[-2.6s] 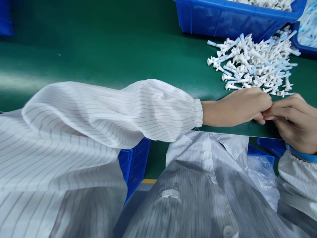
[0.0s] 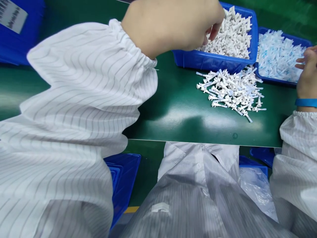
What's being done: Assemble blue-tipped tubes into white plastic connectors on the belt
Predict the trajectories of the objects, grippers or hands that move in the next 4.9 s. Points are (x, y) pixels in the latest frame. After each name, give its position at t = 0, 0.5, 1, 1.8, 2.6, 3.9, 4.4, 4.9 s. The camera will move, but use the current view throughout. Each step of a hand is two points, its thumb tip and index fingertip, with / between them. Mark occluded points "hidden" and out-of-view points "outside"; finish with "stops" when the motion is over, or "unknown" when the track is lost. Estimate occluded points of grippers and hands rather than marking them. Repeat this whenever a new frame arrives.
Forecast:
bunch of blue-tipped tubes: hidden hidden (299, 134) (272, 128) (258, 134) hidden (253, 151) hidden

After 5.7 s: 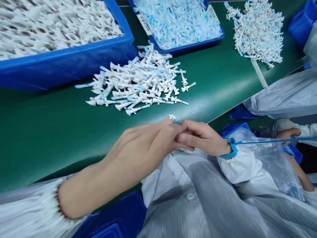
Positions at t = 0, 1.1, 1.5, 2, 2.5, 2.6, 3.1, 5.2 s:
white plastic connector: (172, 117) (179, 116) (183, 115) (184, 115) (187, 114) (188, 114) (187, 114) hidden
left hand: (178, 133)/(168, 143) (177, 120)/(174, 114) (183, 119)/(175, 117) (184, 116)/(176, 118) (178, 115)/(176, 119) (179, 114)/(176, 119) (183, 116)/(177, 120) (51, 23)/(51, 14)
right hand: (174, 140)/(179, 143) (190, 114)/(190, 116) (192, 115)/(194, 115) (182, 114)/(183, 116) (183, 114)/(183, 116) (184, 114)/(183, 116) (184, 115)/(183, 117) (191, 81)/(196, 91)

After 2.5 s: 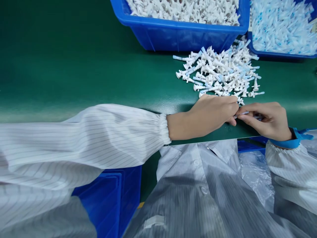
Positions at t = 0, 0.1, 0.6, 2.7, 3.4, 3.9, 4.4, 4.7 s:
bunch of blue-tipped tubes: hidden hidden hidden (281, 120) (264, 136) (257, 134) (266, 128) (266, 125)
left hand: (226, 114)/(222, 117) (227, 114)/(222, 117) (231, 117)/(223, 119) (194, 7)/outside unknown
right hand: (237, 116)/(235, 118) (238, 117)/(236, 119) (237, 118)/(237, 120) (272, 92)/(272, 103) (252, 119)/(251, 108) (254, 122)/(248, 125) (259, 118)/(256, 115) (264, 111)/(256, 110)

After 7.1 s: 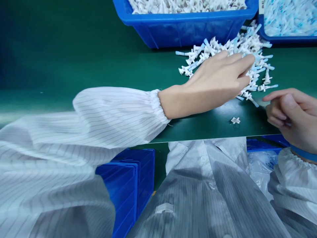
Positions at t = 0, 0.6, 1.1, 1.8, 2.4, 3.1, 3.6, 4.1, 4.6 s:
bunch of blue-tipped tubes: (276, 117) (283, 115) (289, 115) hidden hidden hidden (266, 109) (266, 116) (265, 119)
white plastic connector: (235, 120) (235, 120) (235, 120) hidden hidden (237, 120) (239, 119) (241, 119) (242, 120)
left hand: (240, 85)/(230, 87) (248, 100)/(236, 105) (253, 97)/(240, 102) (265, 118)/(242, 105) (250, 128)/(230, 113) (237, 116)/(231, 116) (238, 119)/(232, 117) (242, 121)/(235, 117) (242, 125)/(232, 119)
right hand: (280, 94)/(264, 99) (255, 106)/(251, 106) (258, 104)/(253, 103) outside outside/(310, 109) (307, 96)/(304, 82) (271, 106)/(262, 105) (246, 116)/(242, 115) (246, 116)/(248, 121)

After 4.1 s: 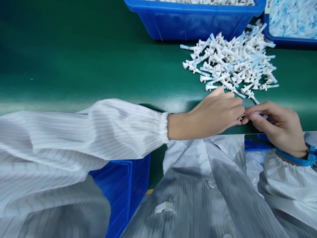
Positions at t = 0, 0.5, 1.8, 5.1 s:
bunch of blue-tipped tubes: (265, 117) (264, 120) hidden (275, 116)
left hand: (241, 121)/(234, 116) (241, 124)/(231, 118) (247, 123)/(230, 120) (248, 66)/(246, 69)
right hand: (246, 115)/(242, 115) (246, 116)/(247, 120) (246, 116)/(245, 123) (281, 105)/(267, 112)

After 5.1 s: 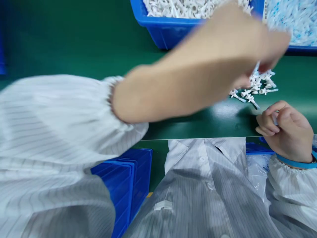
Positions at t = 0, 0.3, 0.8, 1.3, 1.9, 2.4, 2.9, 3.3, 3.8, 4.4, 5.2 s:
white plastic connector: hidden hidden (243, 120) (243, 121) hidden hidden hidden (238, 115) (252, 96) hidden hidden
left hand: (246, 73)/(245, 75) (241, 121)/(236, 120) (246, 124)/(236, 120) (248, 125)/(235, 120) (240, 121)/(235, 122) (239, 114)/(232, 118) (236, 114)/(229, 121) (236, 118)/(230, 118) (251, 97)/(252, 97) (235, 89)/(247, 80) (223, 15)/(227, 17)
right hand: (279, 109)/(267, 116) (264, 119)/(256, 120) (244, 121)/(245, 123) (247, 119)/(245, 123) (256, 124)/(242, 126) (249, 127)/(241, 125) (247, 126)/(247, 135) (253, 125)/(240, 127) (268, 97)/(256, 98) (300, 26)/(275, 30) (295, 46)/(304, 26)

